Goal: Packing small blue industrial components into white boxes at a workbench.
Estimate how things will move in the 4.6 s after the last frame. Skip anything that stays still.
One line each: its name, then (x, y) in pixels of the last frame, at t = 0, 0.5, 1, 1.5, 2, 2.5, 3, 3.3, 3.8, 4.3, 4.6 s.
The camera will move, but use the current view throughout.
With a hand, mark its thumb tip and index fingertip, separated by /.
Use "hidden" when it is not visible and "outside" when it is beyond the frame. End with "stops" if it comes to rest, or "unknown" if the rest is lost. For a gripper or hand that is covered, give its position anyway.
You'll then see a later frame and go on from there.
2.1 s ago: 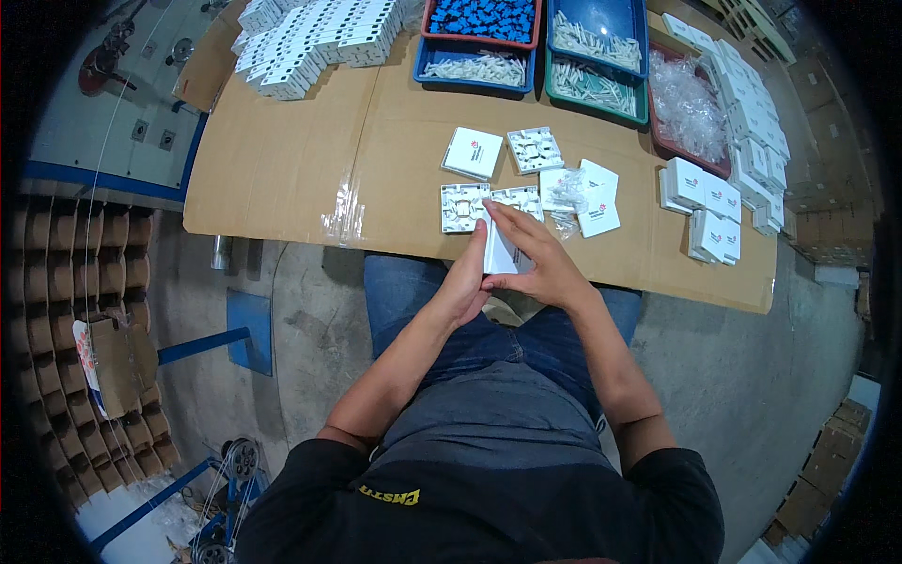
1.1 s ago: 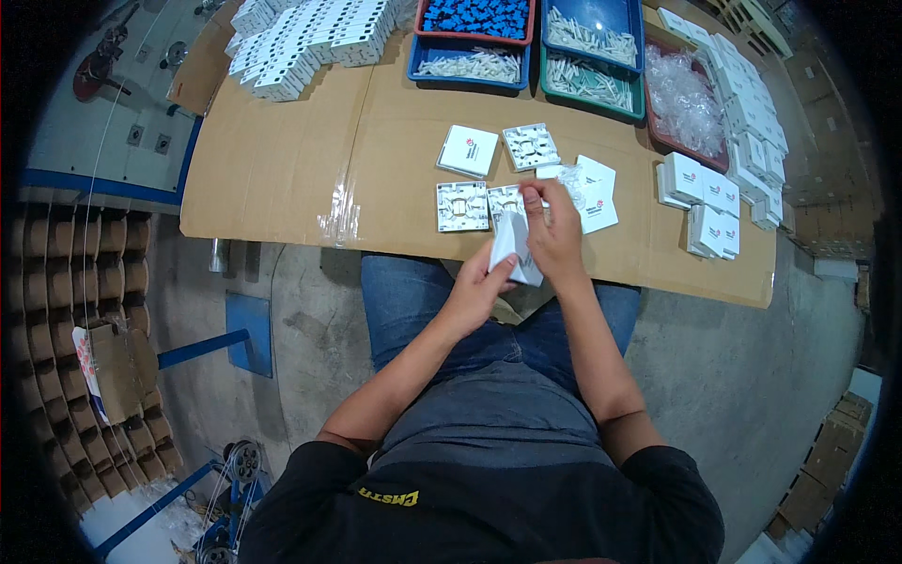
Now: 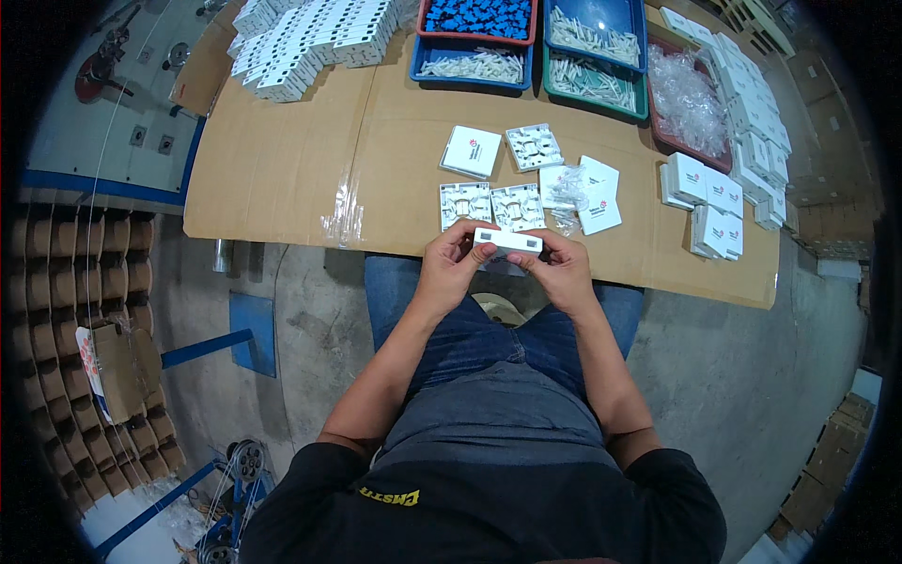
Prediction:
white square box with logo: (507, 244) (498, 258) (558, 254) (720, 230) stops
white plastic box base: (533, 147) (533, 147) (533, 147) (533, 147) (533, 147) (533, 147) (535, 145) (530, 153) (515, 226) (497, 235) (485, 237)
white box lid with logo: (600, 213) (600, 213) (600, 213) (600, 213) (600, 213) (600, 213) (597, 205) (652, 213) (618, 223) (519, 235) (502, 235)
left hand: (496, 247)/(495, 228) (494, 244)/(494, 239) (518, 248)/(522, 240) (482, 231)/(489, 223) (483, 233)/(489, 226) (499, 226)/(496, 208) (522, 172)/(518, 123) (523, 165)/(512, 118) (488, 201)/(530, 182) (467, 198)/(516, 182) (484, 207)/(494, 185)
right hand: (512, 258)/(513, 236) (505, 296)/(515, 226) (562, 286)/(579, 237) (704, 227)/(729, 234) (704, 226)/(737, 225) (589, 165)/(601, 151) (584, 227)/(606, 185) (637, 227)/(650, 187) (636, 215)/(603, 182) (497, 256)/(527, 204) (507, 244)/(525, 203)

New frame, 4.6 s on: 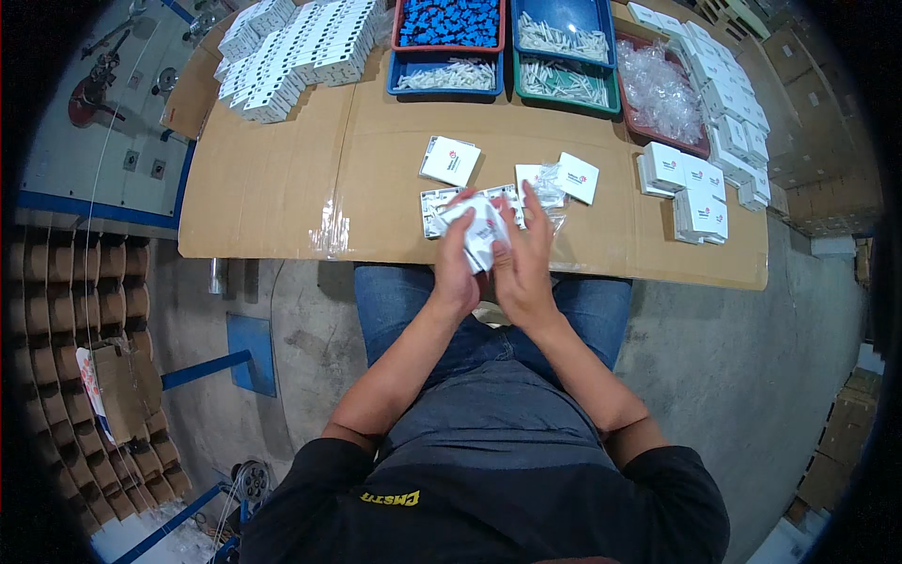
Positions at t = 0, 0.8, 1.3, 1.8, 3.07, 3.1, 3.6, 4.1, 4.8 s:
white plastic box base: (465, 237) (434, 51) (400, 81) (419, 180) (457, 219) (457, 219) (451, 220) (489, 237) (518, 220)
white box lid with logo: (478, 230) (462, 25) (418, 60) (439, 167) (470, 217) (470, 217) (462, 218) (501, 242) (526, 214)
left hand: (462, 207)/(472, 186) outside (365, 32)/outside (376, 134)/(441, 119) (404, 204)/(460, 164) (408, 204)/(462, 165) (417, 205)/(454, 168) (506, 250)/(489, 185) (499, 229)/(498, 210)
right hand: (487, 241)/(502, 200) (334, 353)/(318, 366) (381, 419)/(379, 415) (473, 273)/(477, 265) (469, 258)/(480, 197) (467, 259)/(478, 198) (462, 265)/(467, 204) (535, 187)/(509, 202) (547, 228)/(551, 207)

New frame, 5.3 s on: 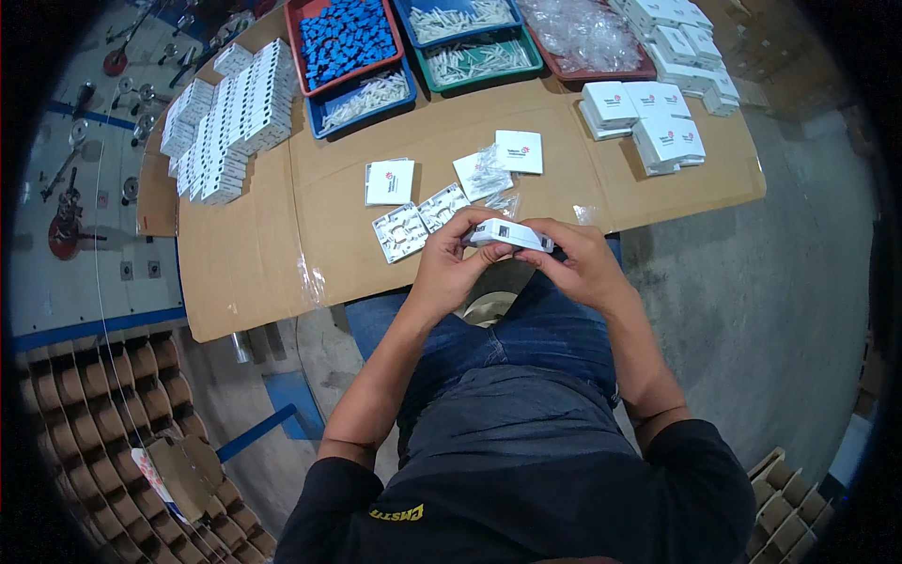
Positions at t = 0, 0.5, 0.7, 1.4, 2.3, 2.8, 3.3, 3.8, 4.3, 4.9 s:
white plastic box base: (510, 234) (530, 232) (544, 224) (591, 209) (654, 169) (579, 202) (562, 222) (567, 234) (580, 249) (567, 241)
white box lid with logo: (510, 238) (534, 235) (546, 227) (597, 204) (657, 166) (583, 201) (565, 223) (570, 233) (584, 247) (575, 240)
left hand: (510, 251)/(505, 220) (529, 241)/(527, 220) (540, 232)/(536, 216) (552, 219)/(528, 155) (490, 257)/(491, 239) (566, 235)/(562, 198) (555, 237)/(547, 204) (553, 251)/(549, 218) (571, 273)/(560, 236) (536, 248)/(542, 210)
right hand: (524, 256)/(521, 228) (540, 256)/(538, 233) (556, 251)/(552, 229) (603, 241)/(614, 180) (693, 155)/(646, 147) (625, 187)/(568, 190) (586, 234)/(575, 200) (585, 253)/(584, 211) (599, 270)/(592, 229) (572, 275)/(589, 231)

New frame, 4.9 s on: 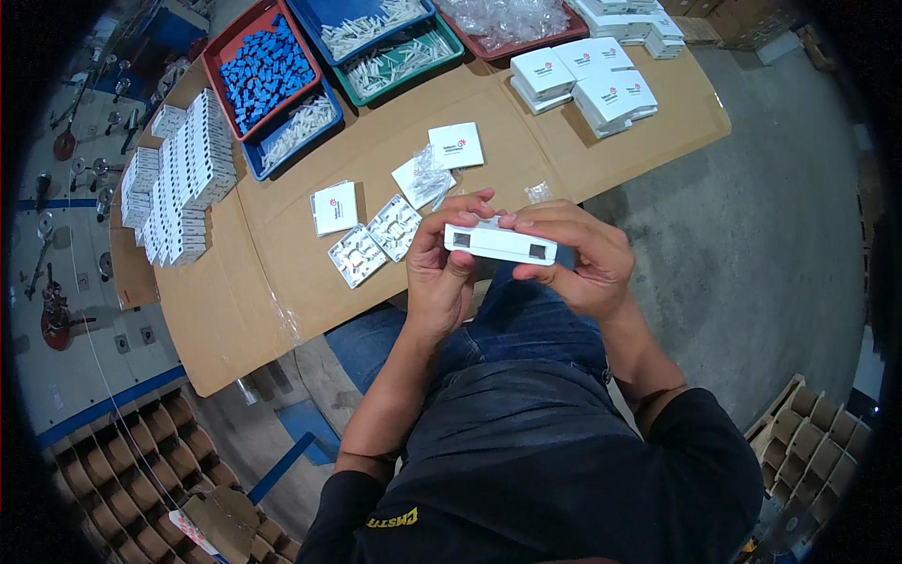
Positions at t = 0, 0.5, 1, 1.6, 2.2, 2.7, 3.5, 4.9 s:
white plastic box base: (500, 244) (633, 97) (609, 56) hidden hidden hidden hidden hidden
white box lid with logo: (500, 247) (632, 93) (609, 52) stops
white box lid with logo: (455, 145) (455, 145) (455, 145) (444, 143) (460, 142) (487, 137) (388, 234) (377, 290)
white plastic box base: (396, 227) (396, 227) (396, 227) (396, 227) (396, 227) (396, 227) (396, 227) (386, 278)
white box lid with logo: (421, 179) (421, 179) (421, 179) (421, 179) (418, 167) (400, 162) (381, 178) (381, 178)
small clear bag of screws and plugs: (428, 164) (428, 164) (428, 164) (428, 164) (428, 164) (457, 145) stops
left hand: (467, 260)/(470, 215) (512, 230)/(478, 173) (443, 292)/(440, 272) (425, 248)/(413, 232) (428, 191)/(405, 156) (408, 159)/(393, 137) (369, 299)/(379, 288) (347, 264)/(390, 234)
right hand: (514, 278)/(521, 228) (638, 105)/(651, 86) (619, 53)/(635, 54) (443, 144)/(468, 117) (450, 138)/(468, 113) (463, 134)/(481, 104) (417, 249)/(375, 215) (407, 321)/(356, 256)

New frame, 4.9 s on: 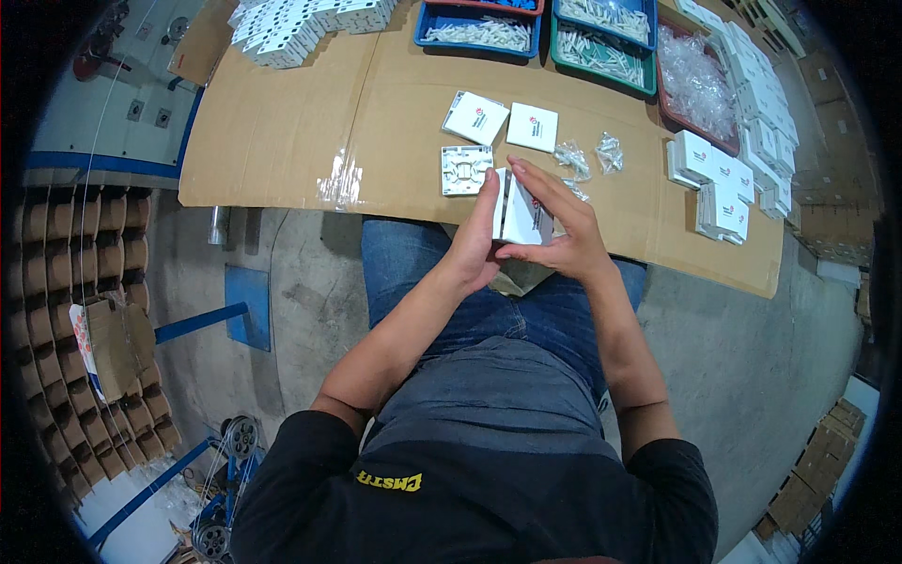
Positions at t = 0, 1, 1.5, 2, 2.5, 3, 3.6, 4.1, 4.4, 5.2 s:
white box lid with logo: (526, 210) (520, 196) (538, 210) (541, 217) (611, 247) (746, 229) (743, 213) stops
white plastic box base: (502, 207) (516, 202) (535, 201) (538, 211) (591, 251) (738, 231) hidden hidden hidden hidden
white box lid with logo: (476, 118) (476, 118) (476, 118) (476, 118) (476, 118) (476, 118) (476, 118) (476, 118) (471, 116) (425, 137)
white plastic box base: hidden hidden hidden hidden hidden hidden hidden hidden (461, 117) (424, 139)
left hand: (488, 169)/(529, 176) (509, 196)/(515, 182) (522, 218)/(518, 187) (530, 214)/(530, 187) (556, 234)/(556, 207) (485, 244)/(493, 237) (589, 238)/(596, 237) (551, 214)/(582, 240) (417, 217)/(453, 225) (373, 168)/(423, 170)
right hand: (504, 257)/(513, 169) (518, 225)/(544, 161) (541, 233)/(544, 201) (548, 239)/(557, 195) (595, 281)/(613, 215) (737, 223)/(749, 231) (726, 197)/(731, 190) (523, 139)/(522, 122) (464, 133)/(470, 106) (432, 155)/(418, 117)

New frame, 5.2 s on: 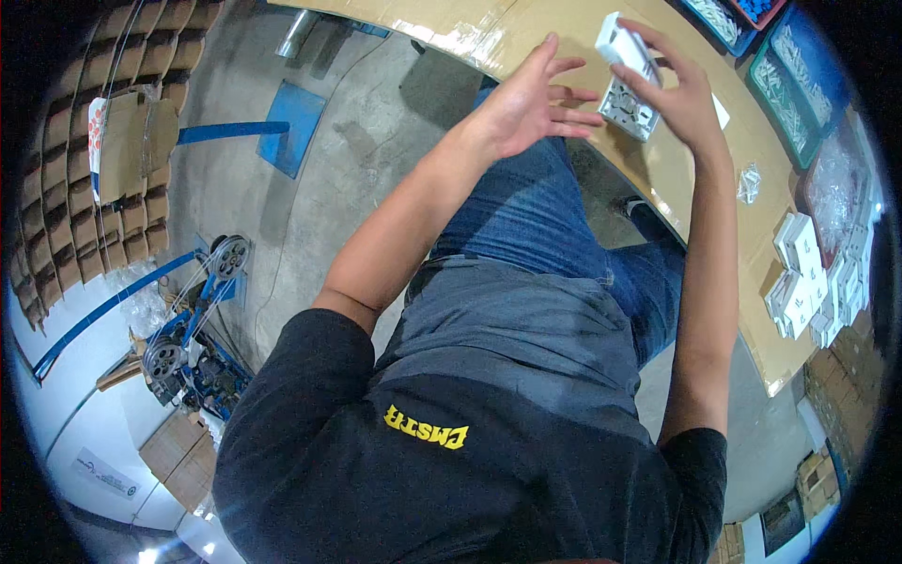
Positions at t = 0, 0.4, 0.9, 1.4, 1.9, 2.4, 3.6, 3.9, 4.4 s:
white box lid with logo: (633, 52) (635, 87) (626, 101) (703, 118) (716, 136) (710, 154) (691, 180) (698, 190) (694, 236)
white plastic box base: (620, 51) (596, 97) (609, 101) (691, 115) (703, 129) (693, 145) (677, 173) (696, 180) (681, 229)
left hand: (553, 42)/(593, 76) (565, 46)/(623, 78) (605, 54)/(649, 92) (694, 69)/(715, 113) (711, 93)/(728, 126) (705, 103)/(721, 135) (679, 193)/(686, 173) (681, 177)/(686, 151) (698, 214)/(701, 194)
right hand: (621, 71)/(624, 28) (610, 117)/(620, 55) (606, 133)/(625, 60) (672, 133)/(706, 79) (682, 163)/(727, 110) (677, 177)/(724, 124) (730, 162)/(728, 161) (701, 217)/(710, 199) (675, 268)/(724, 228)

